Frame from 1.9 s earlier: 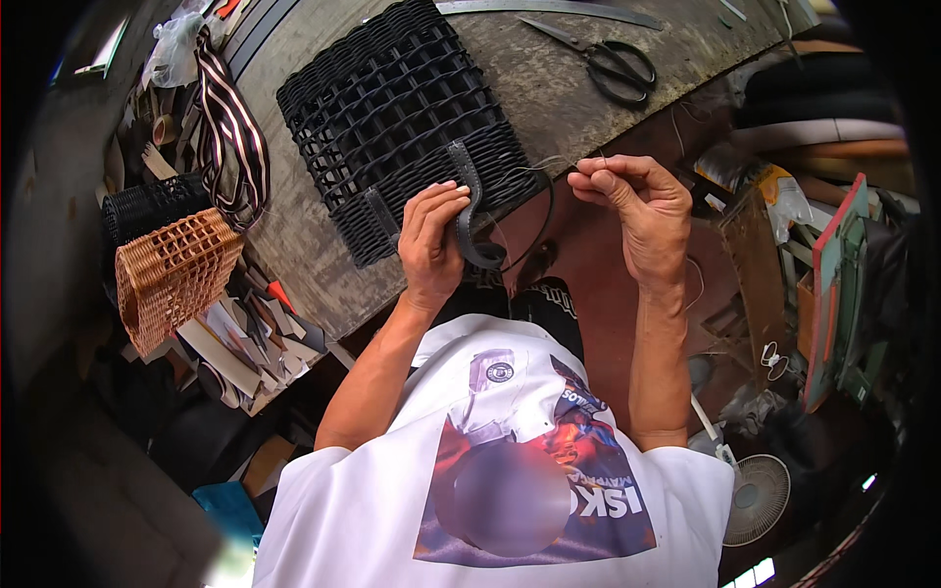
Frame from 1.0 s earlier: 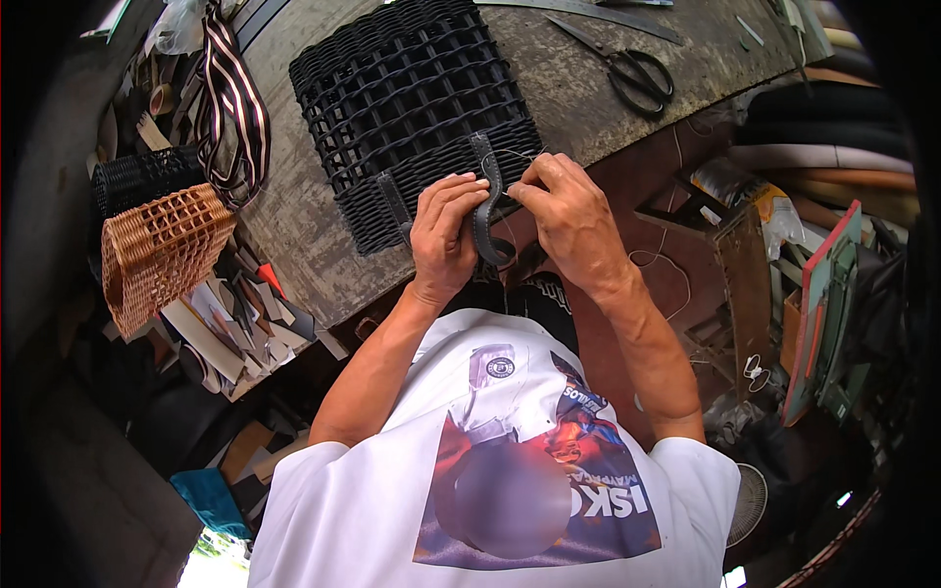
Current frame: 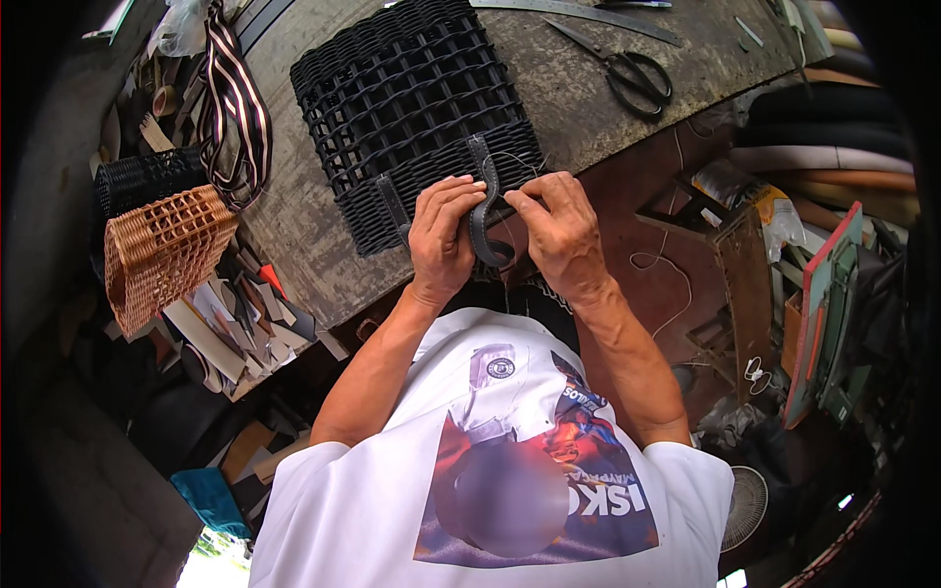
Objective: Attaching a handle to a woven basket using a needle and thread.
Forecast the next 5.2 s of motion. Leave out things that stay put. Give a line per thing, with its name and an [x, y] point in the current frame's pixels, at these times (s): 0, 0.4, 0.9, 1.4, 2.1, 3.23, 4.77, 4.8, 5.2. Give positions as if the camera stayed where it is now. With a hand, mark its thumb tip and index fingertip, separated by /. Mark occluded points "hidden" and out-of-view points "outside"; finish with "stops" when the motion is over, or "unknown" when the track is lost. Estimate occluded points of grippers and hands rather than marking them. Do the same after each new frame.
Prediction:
needle with pale thread: [504, 196] [505, 196] [500, 189] [505, 168] [509, 185] [486, 84] [496, 174] [494, 173] [506, 184]
left hand: [471, 213]/[483, 194] [472, 211]/[483, 194] [472, 211]/[483, 194] [479, 210]/[484, 192] [482, 206]/[489, 191] [487, 206]/[490, 187] [483, 199]/[489, 186] [484, 200]/[490, 188] [497, 229]/[500, 220]
right hand: [529, 215]/[519, 194] [529, 216]/[520, 196] [525, 206]/[512, 189] [512, 195]/[509, 169] [511, 197]/[510, 150] [498, 50]/[491, 52] [529, 197]/[511, 169] [527, 197]/[507, 170] [523, 200]/[502, 168]

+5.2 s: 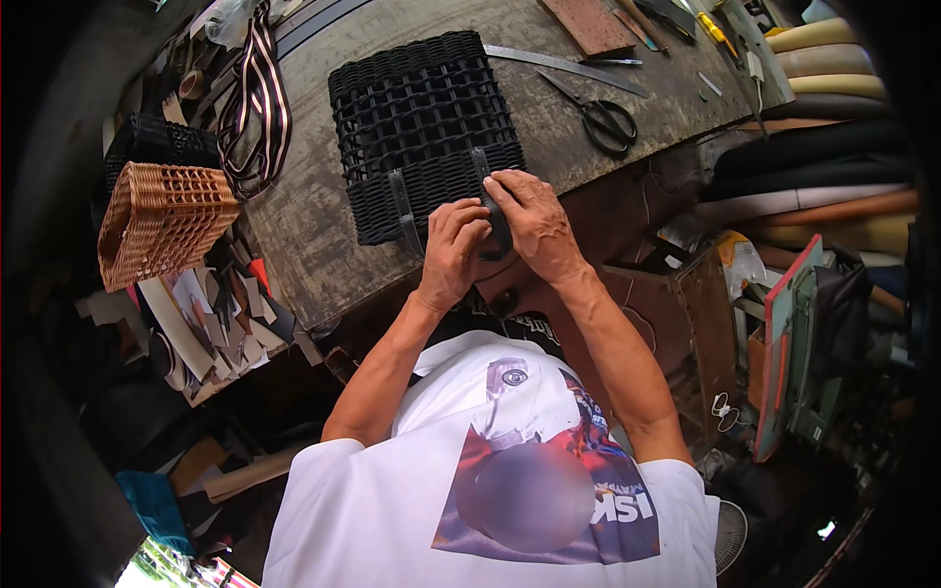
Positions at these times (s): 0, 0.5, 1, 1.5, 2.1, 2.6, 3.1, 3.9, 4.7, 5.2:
needle with pale thread: [496, 195] [506, 209] [514, 222] [502, 202] [549, 273] [595, 381] [520, 212] hidden hidden [496, 241]
left hand: [486, 233]/[489, 222] [489, 240]/[495, 228] [477, 248]/[487, 235] [489, 231]/[495, 216] [494, 230]/[497, 215] [484, 232]/[493, 223] [485, 227]/[490, 232] [496, 227]/[501, 219] [476, 186]/[492, 190] [478, 183]/[493, 186]
right hand: [509, 209]/[495, 179] [515, 213]/[509, 179] [521, 233]/[523, 223] [502, 211]/[498, 217] [565, 291]/[553, 294] [615, 393]/[606, 390] [529, 218]/[519, 211] [509, 216]/[502, 206] [515, 220]/[499, 215] [509, 249]/[507, 253]

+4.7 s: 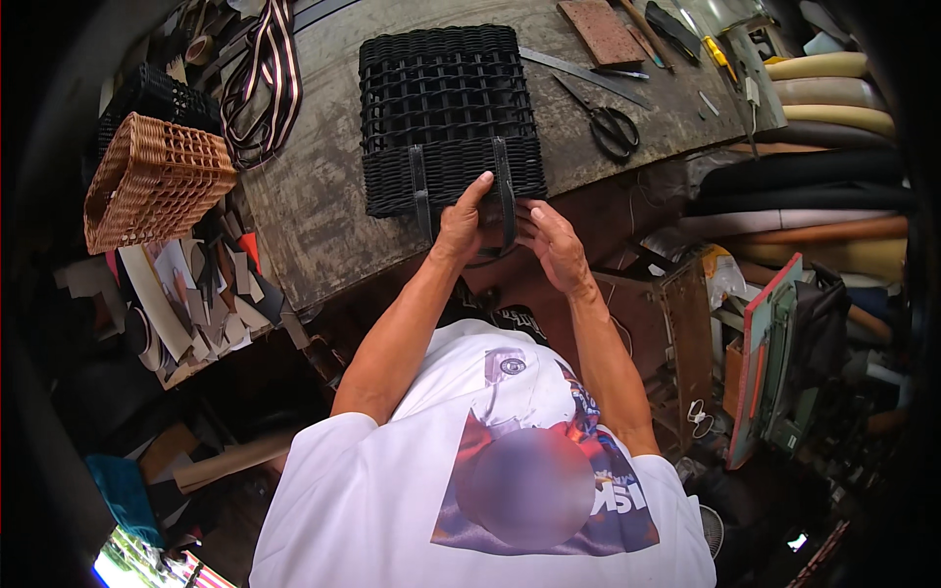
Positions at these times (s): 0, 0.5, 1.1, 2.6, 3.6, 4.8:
black woven basket with strap handles: [450, 118] [453, 120] [455, 118] [456, 123] [472, 133] [474, 83]
needle with pale thread: hidden [513, 224] [520, 207] [571, 451] [556, 388] [587, 37]
left hand: [488, 174]/[502, 179] [491, 171]/[505, 175] [487, 172]/[501, 174] [483, 158]/[494, 158] [497, 191]/[509, 194] [505, 37]/[537, 11]
right hand: [526, 208]/[509, 203] [525, 233]/[522, 237] [527, 213]/[518, 205] [568, 494]/[556, 487] [599, 492]/[595, 478] [606, 51]/[587, 46]

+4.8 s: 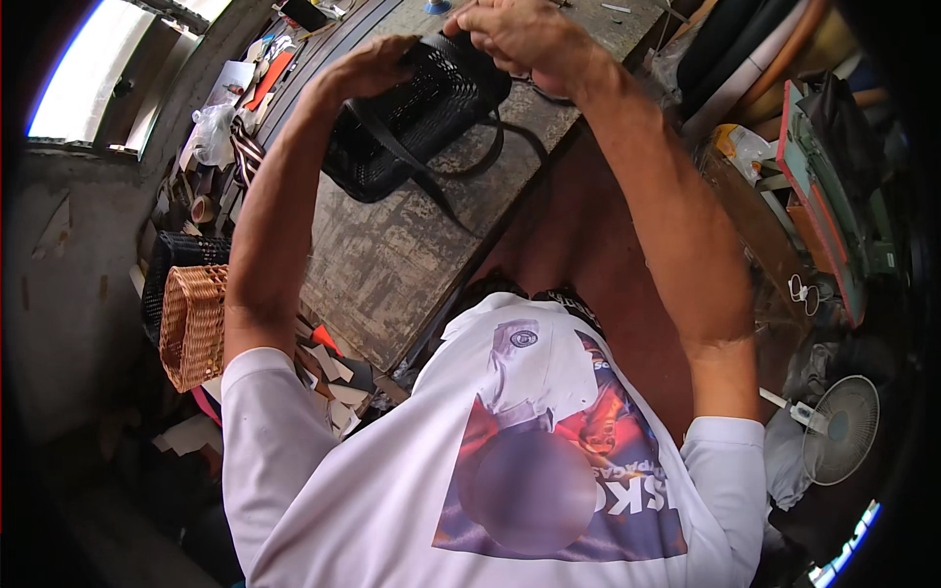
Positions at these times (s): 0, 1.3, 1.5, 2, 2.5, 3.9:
black woven basket with strap handles: [412, 118] [391, 92] [397, 91] [384, 99] stops
left hand: [412, 72]/[420, 39] [394, 36]/[401, 15] [400, 38]/[405, 24] [401, 48]/[408, 24] [407, 72]/[415, 42] [413, 71]/[414, 45]
right hand: [464, 32]/[452, 38] outside outside [428, 8]/[414, 4] [431, 14]/[433, 12] [432, 26]/[446, 20]

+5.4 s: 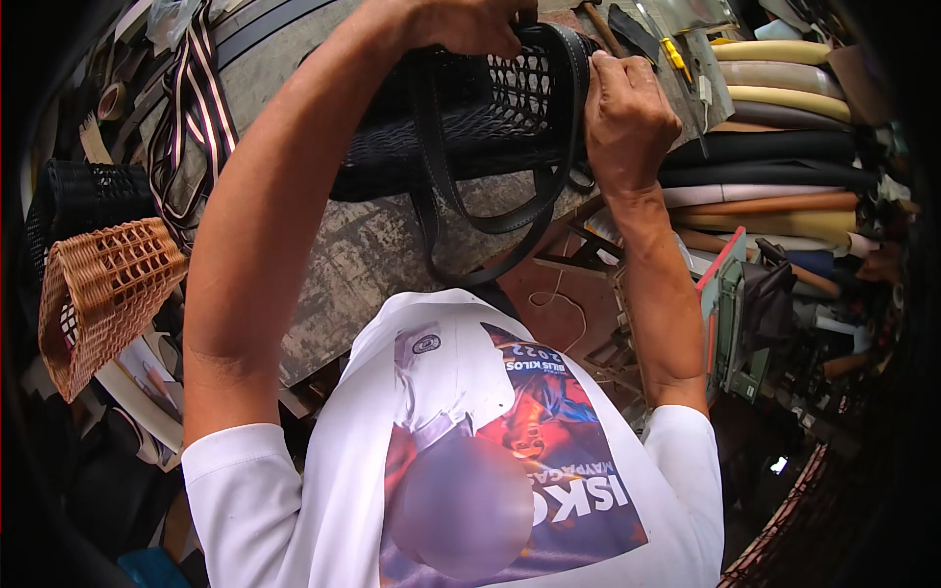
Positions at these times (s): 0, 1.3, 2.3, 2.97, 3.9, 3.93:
black woven basket with strap handles: [459, 115] [458, 94] [439, 177] [433, 158] [429, 170] [429, 170]
needle with pale thread: hidden hidden hidden [569, 305] [581, 348] [570, 345]
left hand: [511, 51]/[520, 29] [490, 29]/[506, 2] [485, 228]/[511, 200] [443, 227]/[492, 185] [529, 237]/[537, 228] [534, 228]/[539, 220]
right hand: [592, 65]/[599, 58] [622, 132]/[609, 113] [560, 282]/[577, 245] [577, 323]/[564, 319] [578, 372]/[574, 370] [568, 364]/[564, 362]

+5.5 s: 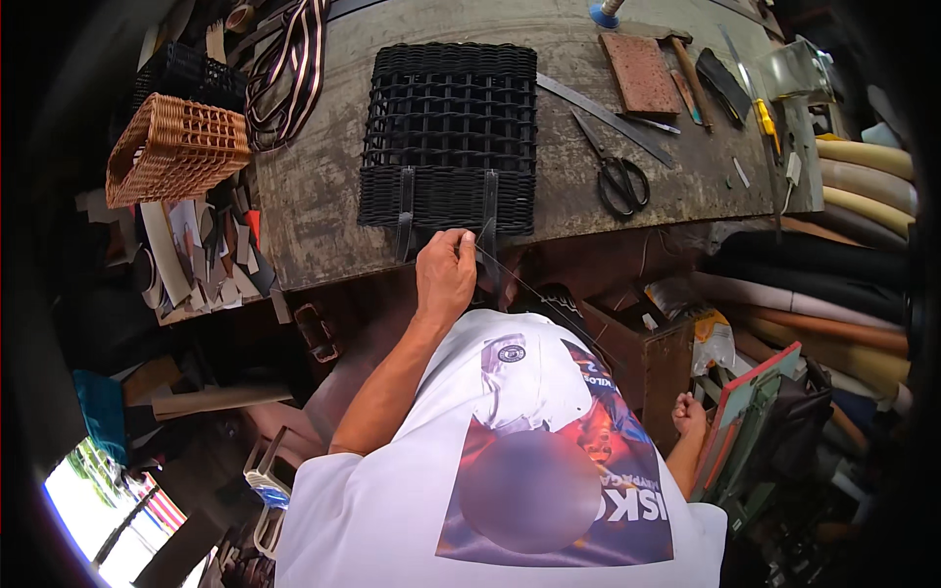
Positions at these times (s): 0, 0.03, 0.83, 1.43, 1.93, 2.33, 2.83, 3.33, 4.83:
needle with pale thread: [507, 270] [507, 270] [540, 271] [499, 221] [498, 221] [497, 221] [494, 223] [491, 225] [502, 224]
left hand: [472, 231]/[471, 239] [476, 232]/[474, 242] [491, 242]/[469, 259] [485, 239]/[466, 255] [487, 237]/[462, 256] [488, 238]/[461, 257] [491, 240]/[465, 258] [490, 236]/[463, 256] [493, 233]/[472, 253]
right hand: [684, 396]/[682, 398] [687, 390]/[686, 392] [566, 269]/[557, 259] [512, 222]/[516, 212] [512, 229]/[512, 214] [512, 230]/[513, 212] [518, 242]/[508, 217] [509, 241]/[500, 219] [503, 269]/[519, 237]

